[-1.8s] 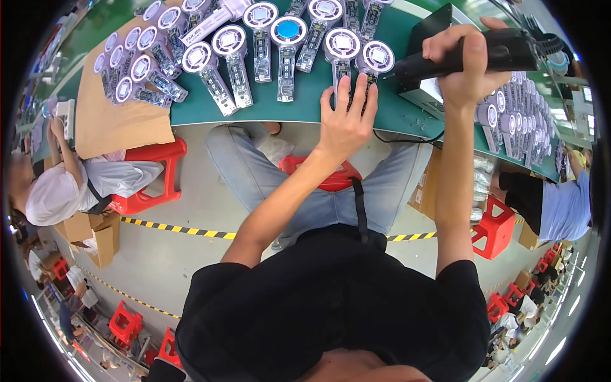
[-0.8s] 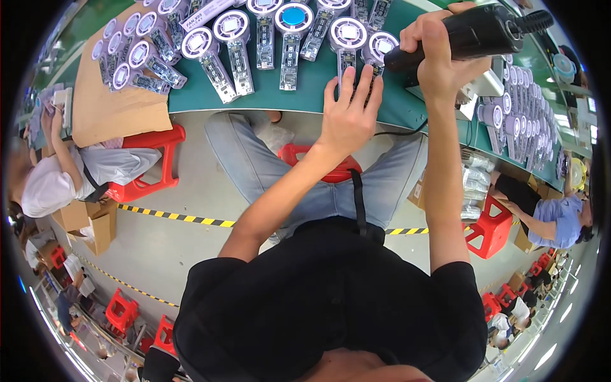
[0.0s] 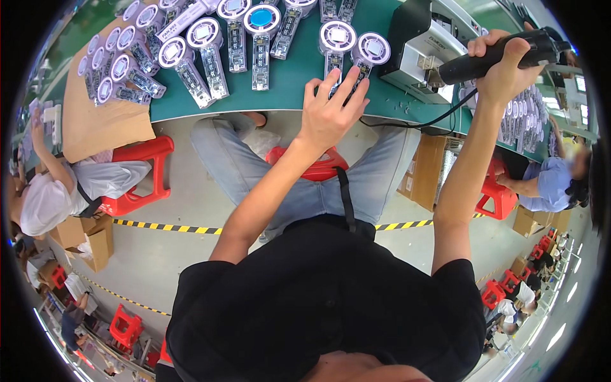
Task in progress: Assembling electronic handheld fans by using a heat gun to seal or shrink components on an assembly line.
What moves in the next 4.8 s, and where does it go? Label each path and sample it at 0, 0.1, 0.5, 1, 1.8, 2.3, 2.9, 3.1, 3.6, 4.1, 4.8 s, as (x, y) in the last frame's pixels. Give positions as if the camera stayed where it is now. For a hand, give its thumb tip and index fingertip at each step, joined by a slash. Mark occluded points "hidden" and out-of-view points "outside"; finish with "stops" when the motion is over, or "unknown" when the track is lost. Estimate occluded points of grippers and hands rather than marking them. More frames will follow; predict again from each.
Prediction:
black electric screwdriver: (496, 57) (494, 58) (443, 38) (413, 30) (507, 77) (485, 67) (502, 72) (497, 61) (434, 20) (395, 6) (430, 36)
right hand: (522, 47)/(521, 24) (524, 45)/(519, 26) (471, 23)/outside (414, 9)/outside (521, 49)/(540, 49) (521, 62)/(507, 30) (532, 67)/(530, 37) (532, 58)/(515, 25) (485, 11)/outside outside (468, 37)/outside

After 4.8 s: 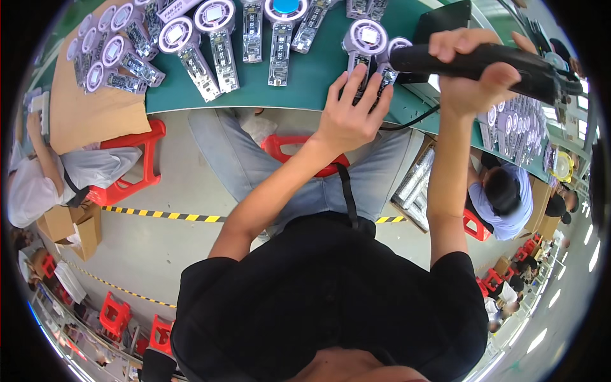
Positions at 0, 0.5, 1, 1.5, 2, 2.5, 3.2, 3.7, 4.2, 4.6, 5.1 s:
black electric screwdriver: (475, 65) (524, 98) (502, 92) (430, 20) (421, 20) (534, 120) (510, 112) (496, 123) (491, 129) (490, 130) (529, 113)
left hand: (378, 105)/(385, 90) (372, 106)/(383, 88) (376, 106)/(384, 88) (381, 108)/(385, 91) (383, 107)/(385, 91) (380, 101)/(384, 82) (388, 116)/(401, 102) (388, 113)/(397, 103) (389, 114)/(398, 103) (389, 112)/(400, 103) (389, 108)/(397, 103)
right hand: (518, 83)/(519, 33) (550, 92)/(550, 69) (560, 120)/(539, 56) (454, 2)/outside (409, 5)/outside (550, 92)/(572, 92) (535, 111)/(537, 79) (514, 121)/(529, 90) (507, 136)/(523, 108) (508, 146)/(522, 106) (546, 94)/(557, 87)

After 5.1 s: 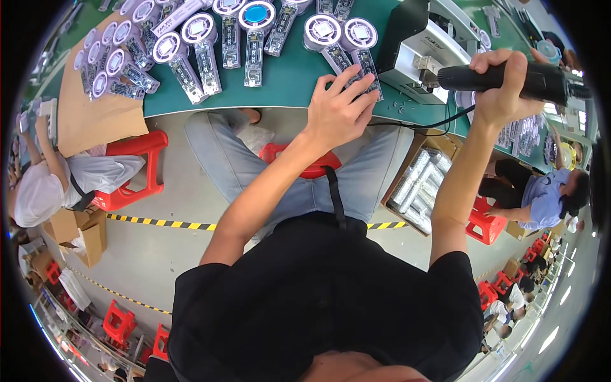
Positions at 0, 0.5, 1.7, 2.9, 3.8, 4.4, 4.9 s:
black electric screwdriver: (502, 80) (487, 85) (445, 114) (453, 78) (432, 94) (452, 92) (449, 107)
lilac handheld fan with exposed circuit board: (333, 51) (332, 51) (337, 51) (333, 50) (335, 51) (334, 50) (317, 65)
left hand: (367, 103)/(374, 96) (368, 102)/(376, 89) (369, 102)/(378, 89) (342, 98)/(352, 89) (338, 102)/(353, 89) (346, 102)/(353, 87) (344, 112)/(348, 95)
right hand: (513, 54)/(528, 48) (522, 85)/(512, 51) (447, 130)/(473, 81) (504, 88)/(515, 38) (448, 139)/(409, 78) (493, 115)/(494, 59) (493, 112)/(499, 85)

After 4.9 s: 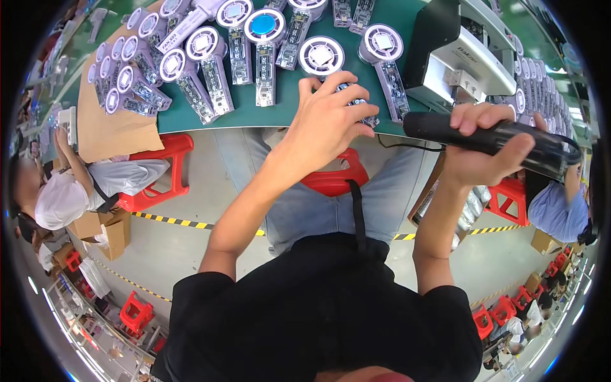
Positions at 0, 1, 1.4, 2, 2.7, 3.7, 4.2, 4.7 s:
black electric screwdriver: (485, 137) (463, 66) (459, 69) (453, 83) (455, 74) (472, 76) (475, 104) (479, 105)
right hand: (534, 150)/(540, 112) (493, 52)/(480, 3) (481, 58)/(476, 4) (463, 92)/(478, 8) (476, 74)/(480, 4) (511, 52)/(490, 15) (539, 112)/(516, 63) (543, 124)/(522, 69)

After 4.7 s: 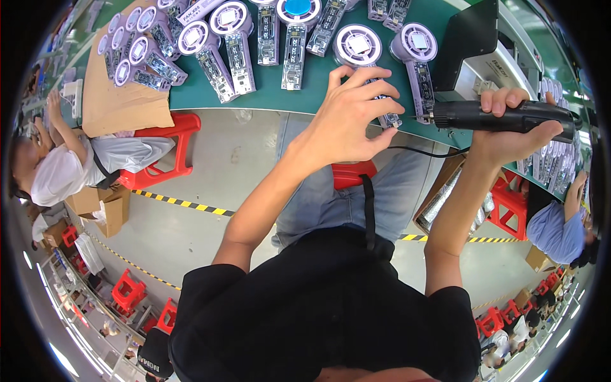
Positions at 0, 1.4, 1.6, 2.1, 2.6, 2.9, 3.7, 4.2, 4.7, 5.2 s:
black electric screwdriver: (503, 117) (458, 189) (459, 190) (460, 192) (459, 197) (477, 197) (554, 117) (538, 126) (503, 112) (498, 116)
lilac handheld fan with exposed circuit board: (368, 71) (359, 68) (359, 68) (357, 68) (370, 73) (370, 73) (372, 56) stops
left hand: (389, 129)/(397, 116) (378, 121)/(393, 108) (376, 123)/(391, 110) (381, 113)/(388, 104) (433, 62)/(446, 59) (373, 135)/(382, 114) (371, 112)/(381, 103) (369, 113)/(382, 102) (374, 109)/(383, 102) (373, 109)/(378, 102)
right hand: (560, 146)/(547, 91) (485, 182)/(482, 164) (485, 183)/(482, 165) (485, 185)/(482, 169) (486, 193)/(482, 177) (511, 205)/(508, 179) unknown

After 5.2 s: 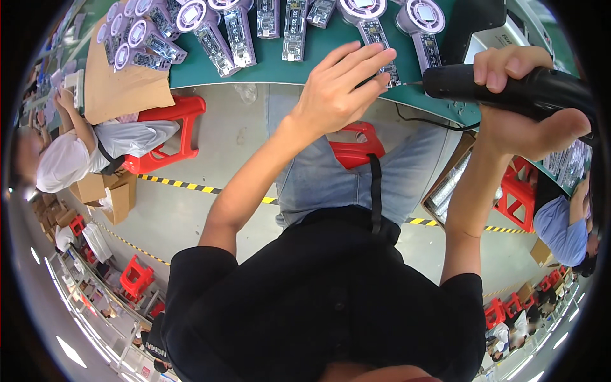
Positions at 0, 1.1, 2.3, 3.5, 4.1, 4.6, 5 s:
black electric screwdriver: (511, 89) (491, 81) (569, 134) (520, 97) (503, 119) (495, 114) (502, 100)
left hand: (379, 82)/(383, 75) (378, 85)/(390, 74) (378, 87)/(394, 75) (396, 80)/(407, 69) (393, 79)/(406, 70) (391, 79)/(410, 71) (395, 84)/(413, 73)
right hand: (583, 159)/(515, 68) (584, 153)/(503, 68) unknown

